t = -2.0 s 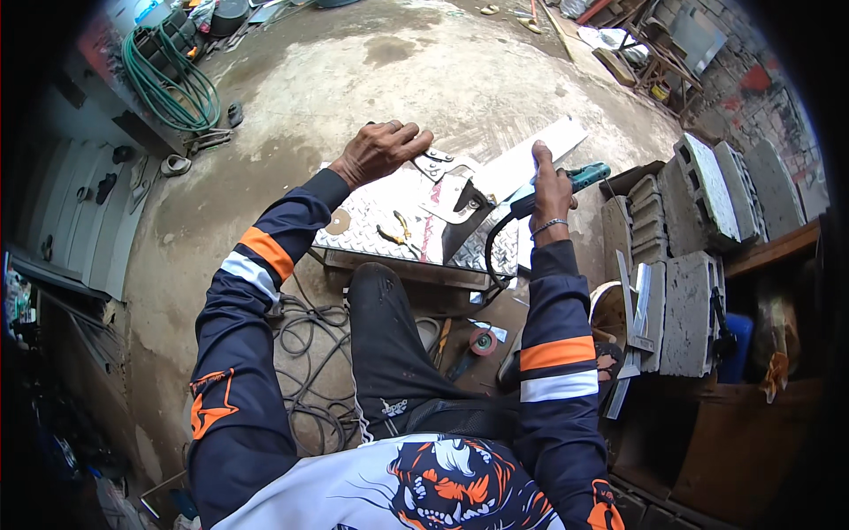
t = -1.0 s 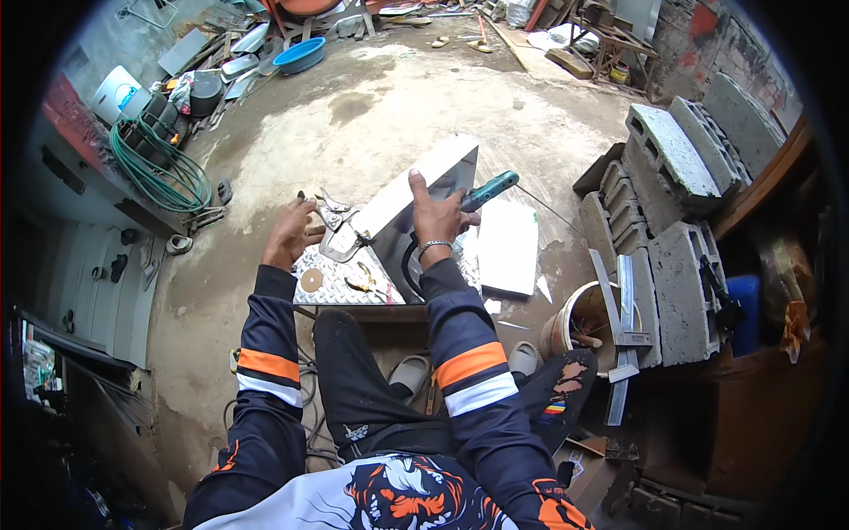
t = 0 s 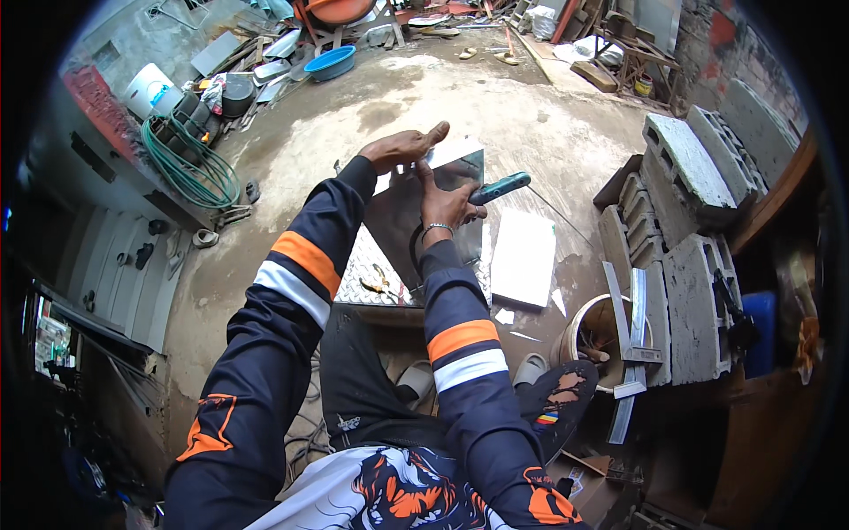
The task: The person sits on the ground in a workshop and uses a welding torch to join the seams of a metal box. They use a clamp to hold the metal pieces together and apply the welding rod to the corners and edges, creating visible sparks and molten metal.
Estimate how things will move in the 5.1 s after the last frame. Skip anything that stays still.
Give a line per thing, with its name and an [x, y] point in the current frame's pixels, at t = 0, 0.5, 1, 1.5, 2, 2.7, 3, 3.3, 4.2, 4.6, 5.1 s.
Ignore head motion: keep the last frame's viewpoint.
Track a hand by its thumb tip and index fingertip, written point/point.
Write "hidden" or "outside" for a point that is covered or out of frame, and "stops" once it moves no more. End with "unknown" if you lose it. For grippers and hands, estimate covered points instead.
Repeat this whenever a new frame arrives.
sheet metal box: [414, 212] [420, 225] [426, 213] [428, 208] [430, 212] stops
teal electrode holder with welding rod: [488, 192] [579, 246] [561, 361] [562, 381] [551, 382] [554, 385] [559, 385] stops
left hand: [446, 125]/[427, 156] [412, 188]/[417, 149] [415, 184]/[429, 148] [418, 182]/[426, 145] [419, 189]/[425, 152] [417, 198]/[416, 157] stops
right hand: [417, 167]/[483, 188] [547, 278]/[598, 252] [533, 389]/[570, 356] [534, 415]/[585, 380] [526, 423]/[571, 386] [544, 421]/[567, 385] [549, 422]/[566, 385] [551, 423]/[567, 385] [550, 421]/[570, 381] stops

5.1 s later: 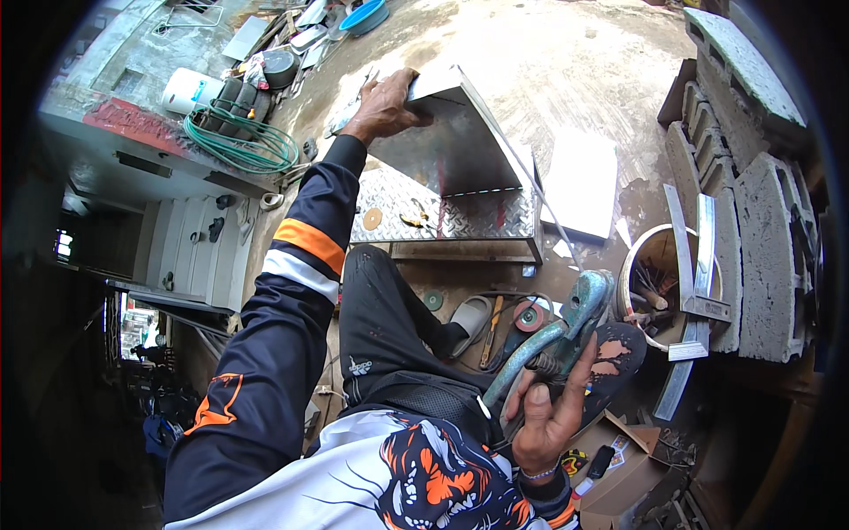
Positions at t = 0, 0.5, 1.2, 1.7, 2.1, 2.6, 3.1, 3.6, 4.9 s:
teal electrode holder with welding rod: [568, 331] [567, 334] [597, 339] [574, 337] stops
left hand: [430, 120]/[417, 78] [426, 123]/[418, 71] [430, 121]/[417, 80] [428, 127]/[418, 86] [429, 132]/[419, 93] [431, 139]/[416, 100] stops
right hand: [541, 387]/[589, 336] [541, 388]/[589, 336] [561, 390]/[612, 339] [543, 388]/[594, 336] [537, 383]/[586, 336] [542, 383]/[580, 340] [548, 388]/[583, 336] [547, 386]/[584, 334] [546, 389]/[590, 336]

